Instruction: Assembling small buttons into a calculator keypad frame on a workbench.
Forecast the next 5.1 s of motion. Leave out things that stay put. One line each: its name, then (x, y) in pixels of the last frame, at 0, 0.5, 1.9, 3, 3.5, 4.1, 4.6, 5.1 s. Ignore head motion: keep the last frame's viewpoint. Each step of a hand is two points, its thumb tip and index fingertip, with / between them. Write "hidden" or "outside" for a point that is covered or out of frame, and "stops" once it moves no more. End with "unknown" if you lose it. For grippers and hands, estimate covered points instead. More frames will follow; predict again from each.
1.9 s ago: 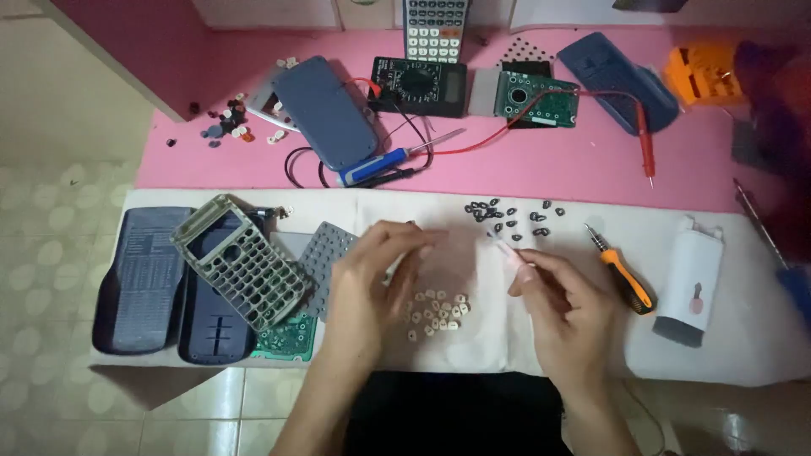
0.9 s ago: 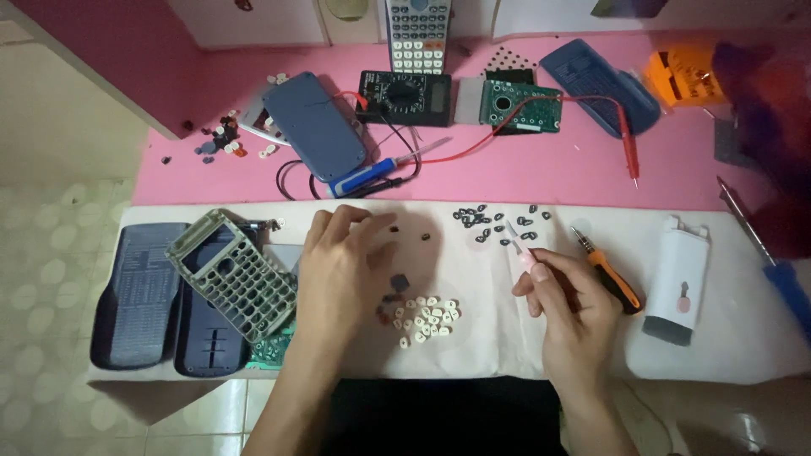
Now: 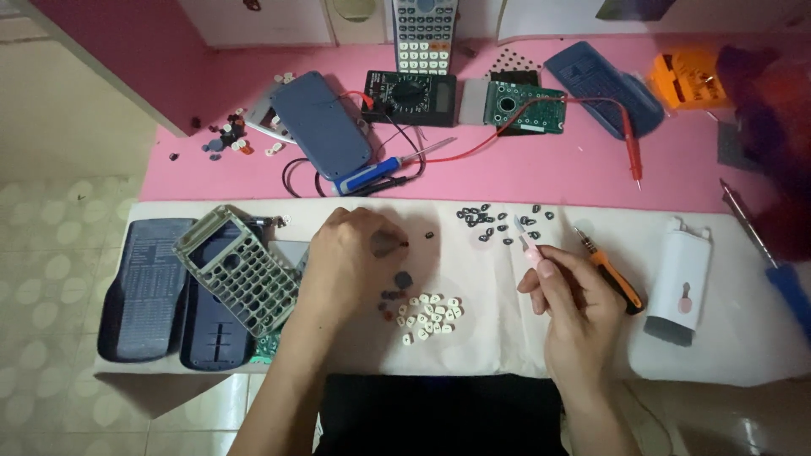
pink cleaning brush pen: (533, 255) (563, 253) (451, 259) (470, 260) (470, 263) (473, 266) (483, 274) (481, 263)
small black calculator button: hidden (481, 238) (440, 248) (449, 252) (450, 259) (453, 263) (455, 268) (452, 260)
left hand: (390, 257)/(402, 242) (479, 245)/(470, 233) (439, 258)/(435, 231) (444, 258)/(412, 240) (451, 269)/(414, 243) (454, 270)/(413, 246) (455, 275)/(417, 251) (453, 267)/(417, 244)
right hand: (545, 265)/(534, 255) (572, 260)/(560, 249) (455, 271)/(456, 256) (473, 269)/(471, 246) (467, 262)/(466, 246) (473, 266)/(473, 254) (481, 269)/(484, 261) (483, 263)/(484, 255)

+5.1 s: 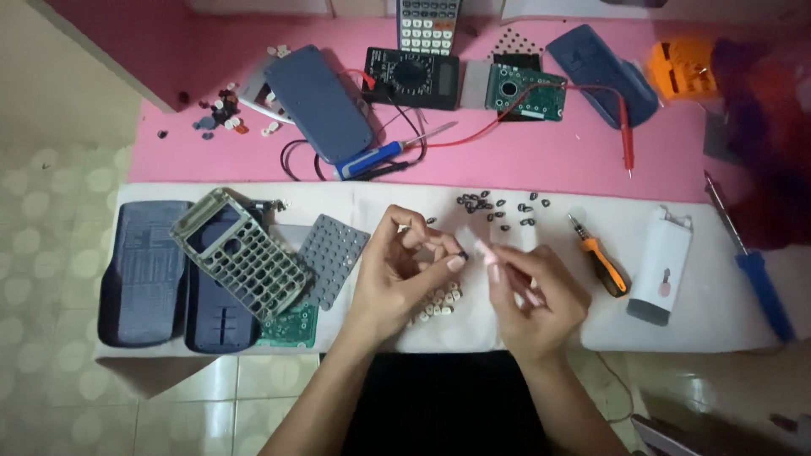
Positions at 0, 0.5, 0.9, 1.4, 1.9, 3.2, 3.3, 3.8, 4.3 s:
pink cleaning brush pen: (490, 258) (482, 261) (493, 244) (495, 252) (479, 266) (485, 275) (479, 279) (483, 282) (527, 261)
small black calculator button: (463, 256) (462, 255) (462, 254) (453, 249) (456, 257) (460, 267) (460, 265) (467, 272) (452, 257)
left hand: (463, 262)/(428, 239) (462, 261)/(426, 240) (461, 260)/(435, 237) (454, 260)/(449, 240) (450, 265)/(453, 249) (454, 273)/(417, 278) (455, 271)/(418, 283) (462, 276)/(422, 289) (464, 265)/(448, 245)
right hand: (492, 259)/(493, 251) (484, 261)/(486, 253) (499, 246)/(500, 239) (502, 255)/(501, 244) (487, 275)/(485, 262) (491, 281)/(494, 268) (482, 286)/(486, 272) (490, 286)/(491, 274) (532, 269)/(538, 259)

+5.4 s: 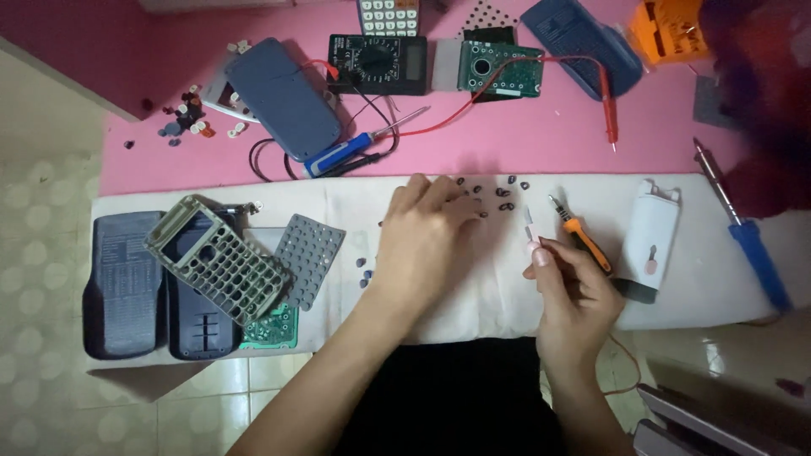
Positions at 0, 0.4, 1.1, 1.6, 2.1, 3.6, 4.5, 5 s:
pink cleaning brush pen: (535, 246) (536, 247) (528, 250) (466, 281) (459, 284) (460, 282) (456, 280) (480, 269)
small black calculator button: (483, 214) (486, 214) (486, 245) (440, 271) (433, 281) (438, 285) (433, 283) (415, 269)
left hand: (473, 222)/(471, 214) (483, 216)/(485, 211) (482, 251)/(482, 249) (438, 273)/(414, 254) (429, 280)/(393, 269) (433, 282)/(393, 273) (428, 281)/(387, 275) (411, 276)/(418, 261)
right hand: (539, 249)/(538, 242) (544, 252)/(540, 242) (535, 257)/(532, 247) (475, 287)/(471, 273) (466, 290)/(464, 273) (465, 283)/(460, 272) (461, 287)/(458, 273) (490, 280)/(478, 256)

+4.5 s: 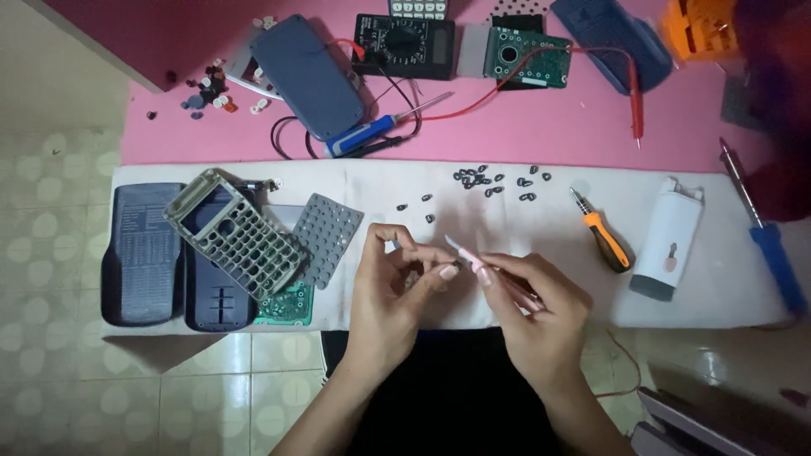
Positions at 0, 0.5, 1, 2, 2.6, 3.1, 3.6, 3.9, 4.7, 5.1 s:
pink cleaning brush pen: (479, 265) (504, 255) (471, 269) (474, 273) (478, 265) (473, 267) (465, 270) (465, 272) (505, 272) (514, 320)
small black calculator button: (457, 265) (440, 250) (451, 258) (453, 267) (454, 266) (451, 262) (450, 260) (447, 260) (456, 268) (463, 298)
left hand: (452, 264)/(411, 255) (435, 257)/(442, 243) (445, 266)/(447, 251) (445, 267)/(411, 274) (446, 269)/(411, 273) (444, 266)/(408, 269) (442, 266)/(403, 273) (438, 264)/(403, 269) (448, 272)/(410, 270) (460, 300)/(424, 292)
right hand: (484, 271)/(481, 257) (514, 266)/(502, 241) (472, 282)/(474, 264) (477, 280)/(475, 260) (481, 273)/(478, 253) (474, 274)/(471, 255) (466, 283)/(469, 268) (467, 283)/(470, 270) (508, 279)/(505, 271) (467, 305)/(464, 291)

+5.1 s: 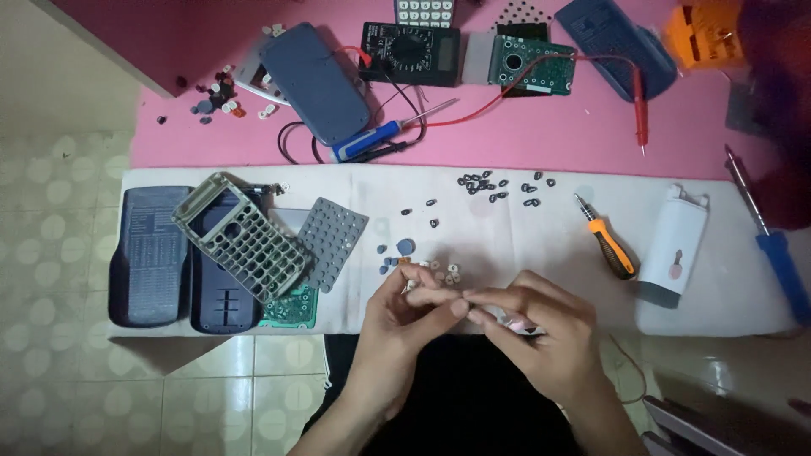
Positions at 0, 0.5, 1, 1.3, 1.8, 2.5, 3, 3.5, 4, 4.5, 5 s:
pink cleaning brush pen: (517, 324) (504, 302) (470, 303) (468, 301) (468, 299) (469, 296) (476, 295) (497, 299) (494, 331) (463, 222) (479, 220)
small black calculator button: (466, 301) (450, 300) (447, 288) (447, 288) (447, 285) (449, 285) (454, 292) (454, 294) (449, 316) (436, 213) (441, 209)
left hand: (463, 304)/(428, 295) (448, 305)/(419, 277) (440, 290)/(413, 273) (443, 290)/(413, 273) (439, 288)/(412, 271) (443, 288)/(415, 271) (448, 293)/(420, 273) (448, 295)/(419, 276) (447, 318)/(410, 293) (386, 277)/(375, 274) (378, 270)/(371, 268)
right hand: (471, 309)/(468, 295) (471, 315)/(459, 262) (469, 319)/(456, 277) (470, 318)/(457, 277) (463, 309)/(458, 274) (462, 305)/(457, 270) (466, 305)/(461, 269) (471, 303)/(481, 282) (465, 324)/(446, 310) (444, 216)/(434, 200) (445, 222)/(446, 199)

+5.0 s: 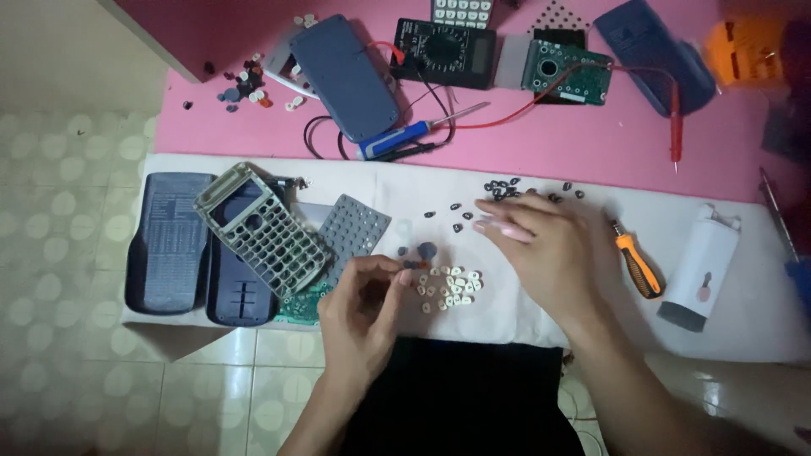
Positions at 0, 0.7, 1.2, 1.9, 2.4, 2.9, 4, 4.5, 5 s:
pink cleaning brush pen: (509, 229) (551, 224) (549, 329) (526, 306) (508, 317) (504, 316) (513, 308) (516, 301) (500, 307)
small black calculator button: hidden (522, 209) (489, 296) (486, 307) (482, 309) (481, 312) (480, 303) (478, 295) (483, 288)
left hand: (406, 274)/(397, 272) (410, 276)/(405, 277) (472, 302)/(486, 289) (483, 317)/(490, 308) (475, 308)/(484, 311) (476, 313)/(482, 314) (479, 305)/(483, 306) (473, 301)/(481, 297) (480, 294)/(493, 292)
right hand: (474, 229)/(476, 206) (522, 211)/(530, 205) (491, 302)/(492, 288) (524, 318)/(514, 314) (506, 328)/(499, 308) (502, 328)/(499, 304) (513, 314)/(506, 295) (514, 310)/(514, 294) (499, 320)/(509, 303)

